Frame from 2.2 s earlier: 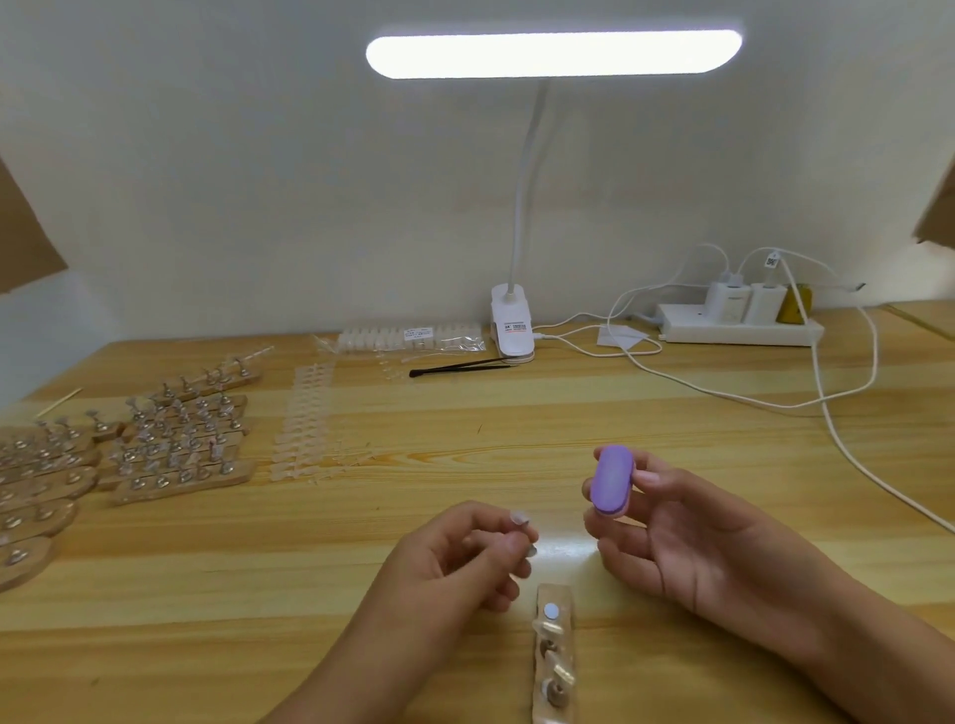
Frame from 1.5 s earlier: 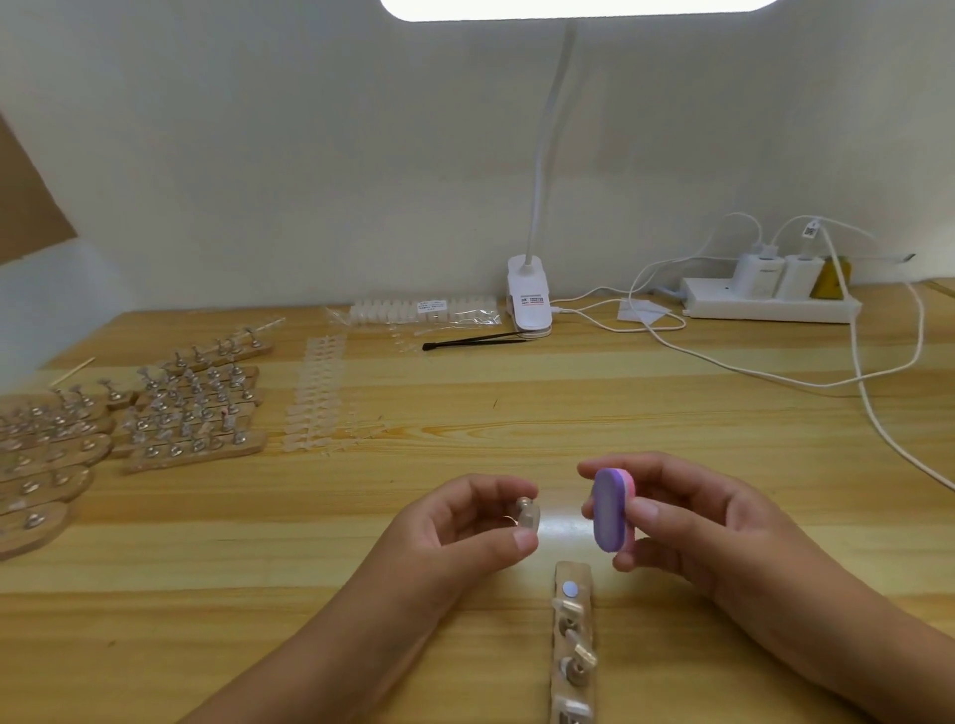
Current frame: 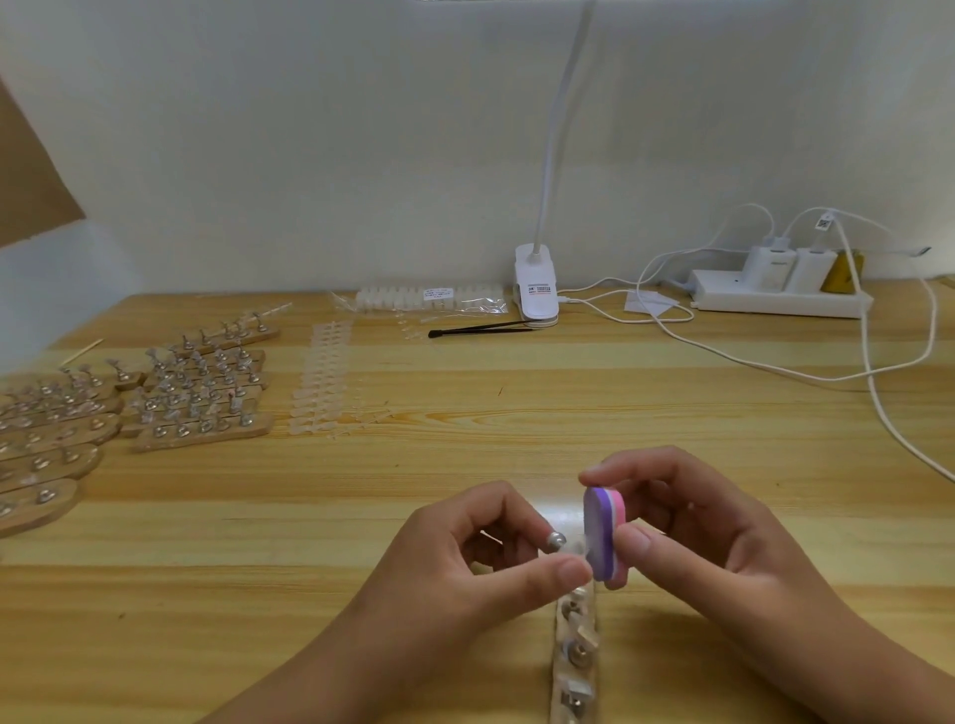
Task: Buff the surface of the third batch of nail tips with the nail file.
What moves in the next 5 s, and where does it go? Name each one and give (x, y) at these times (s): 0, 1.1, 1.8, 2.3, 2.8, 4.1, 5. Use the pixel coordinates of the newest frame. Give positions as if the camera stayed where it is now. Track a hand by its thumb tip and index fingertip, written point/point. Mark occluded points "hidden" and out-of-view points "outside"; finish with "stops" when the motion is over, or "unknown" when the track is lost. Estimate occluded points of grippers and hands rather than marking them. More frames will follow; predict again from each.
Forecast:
purple and pink nail buffer: (604, 534) (592, 538) (590, 502) (580, 534) (593, 525) (596, 545) (599, 484)
clear nail tip on a metal stand: (561, 546) (540, 521) (546, 521) (542, 500) (550, 511) (549, 507) (558, 515)
left hand: (598, 583)/(555, 558) (561, 546)/(534, 536) (559, 537)/(540, 542) (553, 515)/(523, 541) (557, 525)/(530, 541) (558, 526)/(532, 538) (560, 530)/(531, 552)
right hand: (620, 538)/(585, 484) (611, 536)/(567, 490) (603, 521)/(577, 462) (587, 544)/(578, 497) (591, 536)/(581, 491) (617, 554)/(583, 510) (609, 506)/(590, 455)

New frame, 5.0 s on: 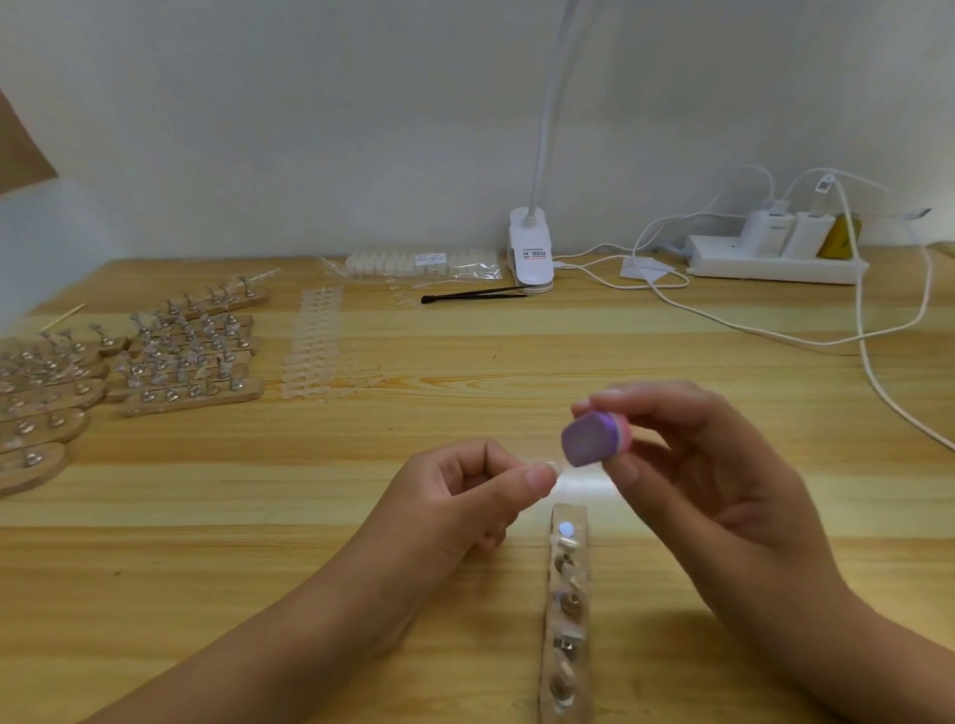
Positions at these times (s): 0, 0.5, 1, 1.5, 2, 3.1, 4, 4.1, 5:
purple and pink nail buffer: (595, 437) (576, 466) (626, 431) (604, 500) (618, 456) (591, 522) (578, 586) (578, 584) (583, 524)
clear nail tip on a metal stand: (554, 469) (551, 468) (555, 473) (563, 509) (548, 477) (571, 468) (558, 530) (554, 526) (538, 469)
left hand: (555, 482)/(526, 506) (552, 483)/(529, 501) (562, 487)/(533, 500) (584, 536)/(552, 535) (554, 453)/(558, 505) (510, 439)/(557, 478) (561, 545)/(556, 547) (559, 541)/(554, 543) (541, 464)/(548, 486)
right hand: (605, 459)/(586, 409) (603, 477)/(578, 421) (630, 450)/(627, 388) (614, 485)/(571, 449) (638, 469)/(593, 429) (596, 531)/(555, 496) (583, 571)/(540, 538) (586, 574)/(538, 538) (594, 531)/(548, 496)

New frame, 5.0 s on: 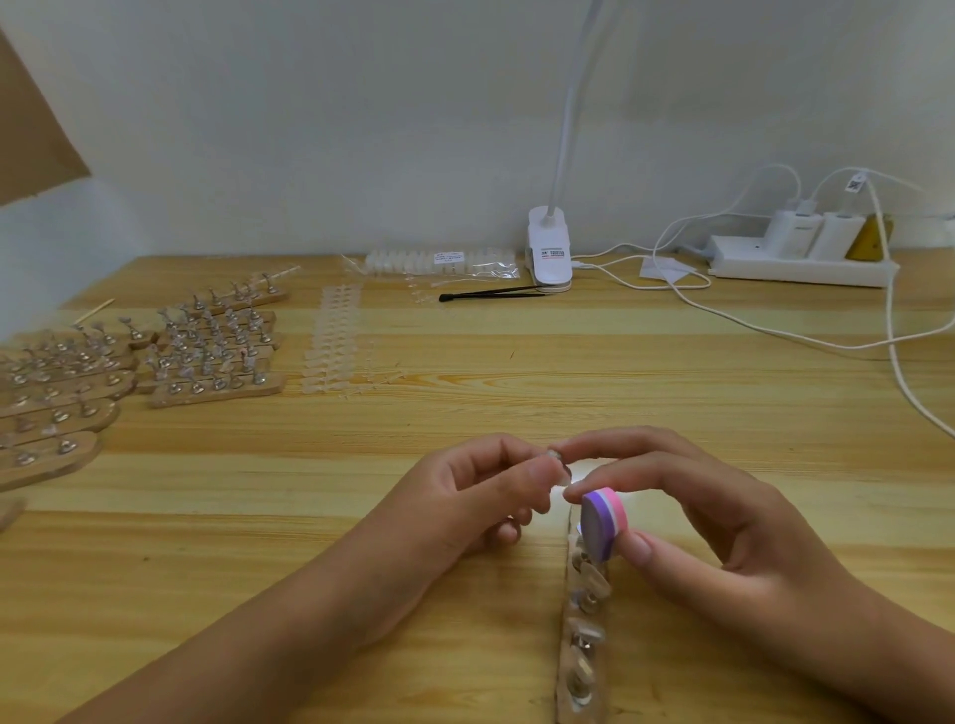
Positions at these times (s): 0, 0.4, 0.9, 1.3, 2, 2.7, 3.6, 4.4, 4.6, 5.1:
purple and pink nail buffer: (603, 522) (588, 525) (594, 536) (594, 498) (604, 463) (587, 476) (592, 479) (603, 473) (601, 462) (602, 488)
clear nail tip on a metal stand: (558, 466) (558, 472) (566, 499) (558, 466) (571, 473) (573, 461) (574, 467) (586, 475) (582, 487) (582, 471)
left hand: (562, 461)/(567, 484) (552, 442)/(580, 490) (572, 471)/(560, 526) (559, 459)/(549, 481) (568, 472)/(547, 499) (583, 455)/(563, 486) (580, 460)/(564, 488) (587, 474)/(565, 501) (607, 503)/(582, 507) (584, 467)/(563, 490)
right hand: (614, 529)/(568, 494) (601, 528)/(559, 496) (601, 527)/(562, 496) (600, 510)/(592, 473) (617, 489)/(617, 453) (605, 496)/(621, 460) (616, 480)/(605, 447) (615, 482)/(595, 440) (606, 474)/(589, 431) (606, 501)/(609, 460)

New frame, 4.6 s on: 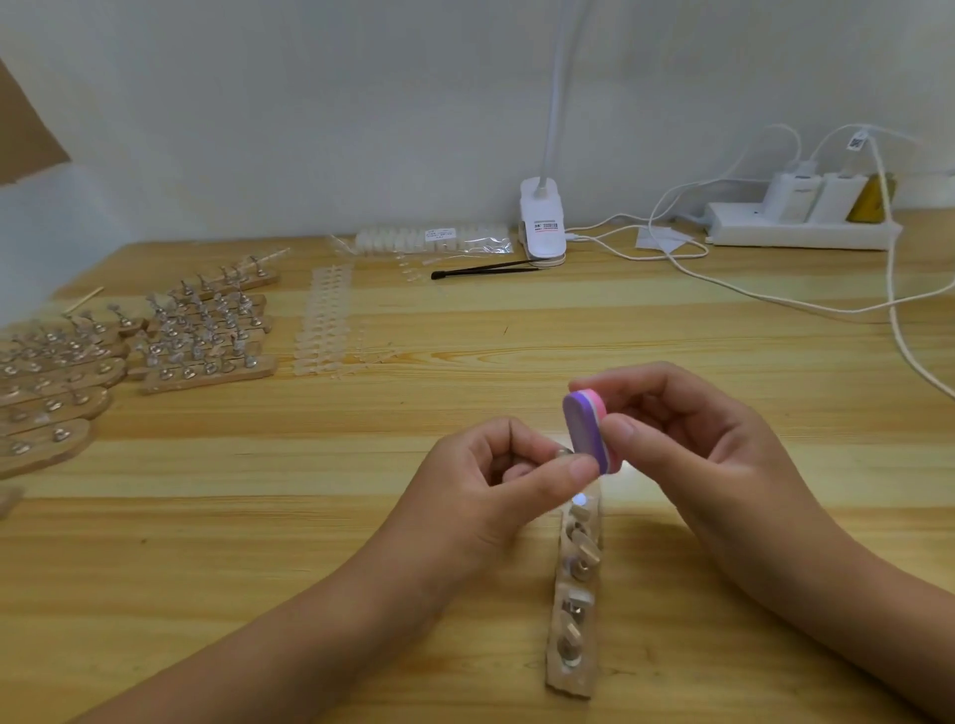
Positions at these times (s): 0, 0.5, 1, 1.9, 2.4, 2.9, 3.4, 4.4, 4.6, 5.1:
purple and pink nail buffer: (591, 430) (592, 456) (585, 456) (601, 435) (589, 442) (575, 457) (569, 463) (585, 456) (583, 460) (594, 464)
clear nail tip on a metal stand: (573, 455) (572, 440) (568, 438) (562, 433) (568, 437) (563, 434) (564, 435) (567, 439) (567, 438) (574, 444)
left hand: (597, 470)/(573, 476) (574, 435)/(555, 459) (572, 434)/(550, 462) (565, 429)/(546, 453) (570, 428)/(551, 461) (566, 430)/(547, 461) (569, 425)/(553, 459) (570, 437)/(553, 451) (572, 438)/(550, 459) (579, 443)/(557, 462)
right hand: (596, 441)/(579, 399) (597, 469)/(599, 428) (598, 466)/(600, 431) (610, 439)/(621, 411) (607, 452)/(605, 420) (594, 463)/(593, 430) (590, 468)/(592, 435) (606, 459)/(595, 432) (605, 458)/(595, 433) (606, 447)/(582, 424)

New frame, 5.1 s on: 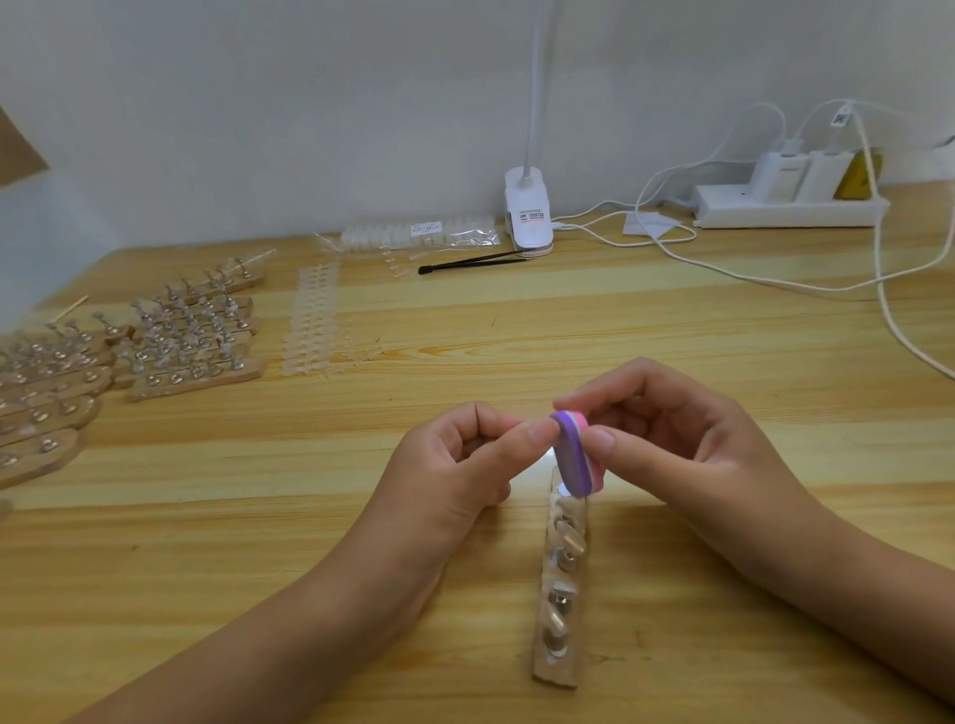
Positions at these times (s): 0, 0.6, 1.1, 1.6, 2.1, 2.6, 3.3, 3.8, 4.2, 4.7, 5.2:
purple and pink nail buffer: (576, 452) (555, 469) (560, 446) (569, 425) (558, 436) (574, 422) (569, 432) (585, 434) (653, 408) (654, 394) (654, 394)
clear nail tip on a metal stand: (555, 433) (551, 432) (546, 429) (542, 425) (542, 422) (554, 429) (550, 420) (561, 424) (553, 419) (547, 434) (542, 489)
left hand: (559, 432)/(541, 451) (554, 423)/(537, 450) (550, 422)/(531, 454) (546, 419)/(533, 447) (549, 413)/(532, 443) (554, 423)/(537, 450) (558, 419)/(539, 444) (562, 435)/(547, 451) (550, 417)/(546, 452) (547, 417)/(554, 457) (562, 483)/(559, 498)
right hand: (587, 434)/(563, 413) (578, 452)/(587, 423) (579, 442)/(598, 408) (584, 436)/(609, 406) (570, 444)/(589, 417) (586, 422)/(583, 392) (576, 428)/(588, 401) (597, 438)/(603, 407) (626, 410)/(624, 402) (549, 437)/(522, 409) (558, 469)/(508, 444)

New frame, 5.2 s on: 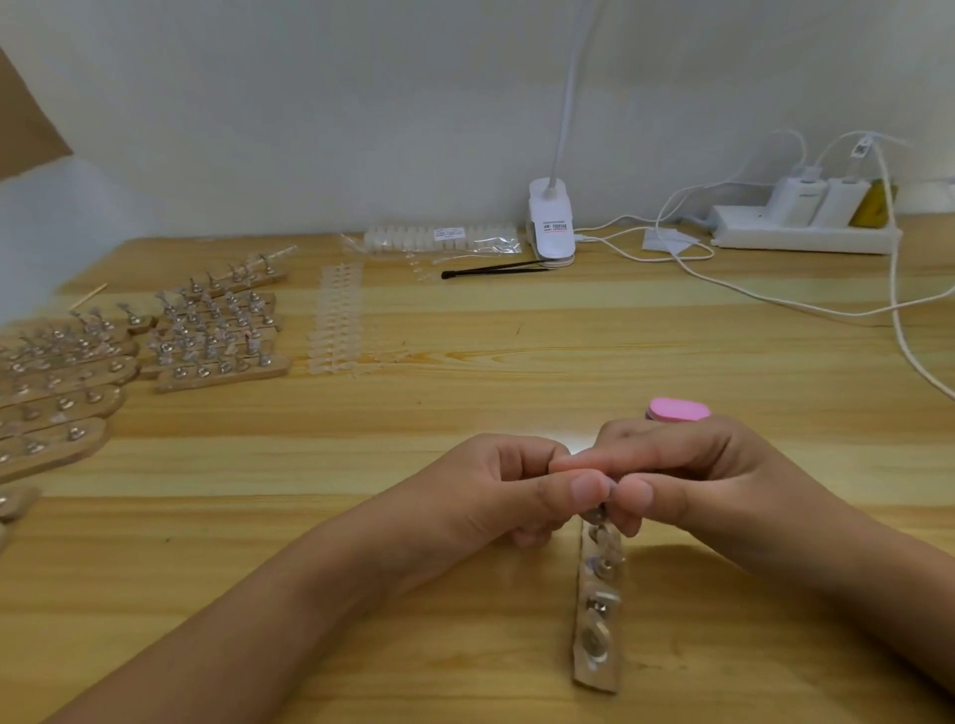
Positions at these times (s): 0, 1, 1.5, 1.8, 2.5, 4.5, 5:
purple and pink nail buffer: (679, 411) (679, 411) (679, 411) (679, 411) (668, 406) (686, 445) (686, 445)
clear nail tip on a metal stand: (600, 531) (600, 531) (605, 520) (609, 521) (559, 421) hidden hidden
left hand: (617, 494)/(608, 508) (586, 511)/(587, 491) (613, 546)/(603, 503) (626, 553)/(613, 508) (567, 440)/(568, 426) unknown
right hand: (615, 481)/(558, 454) (599, 504)/(611, 495) (758, 334)/(742, 305) (672, 428)/(653, 366) (679, 408)/(653, 374) unknown

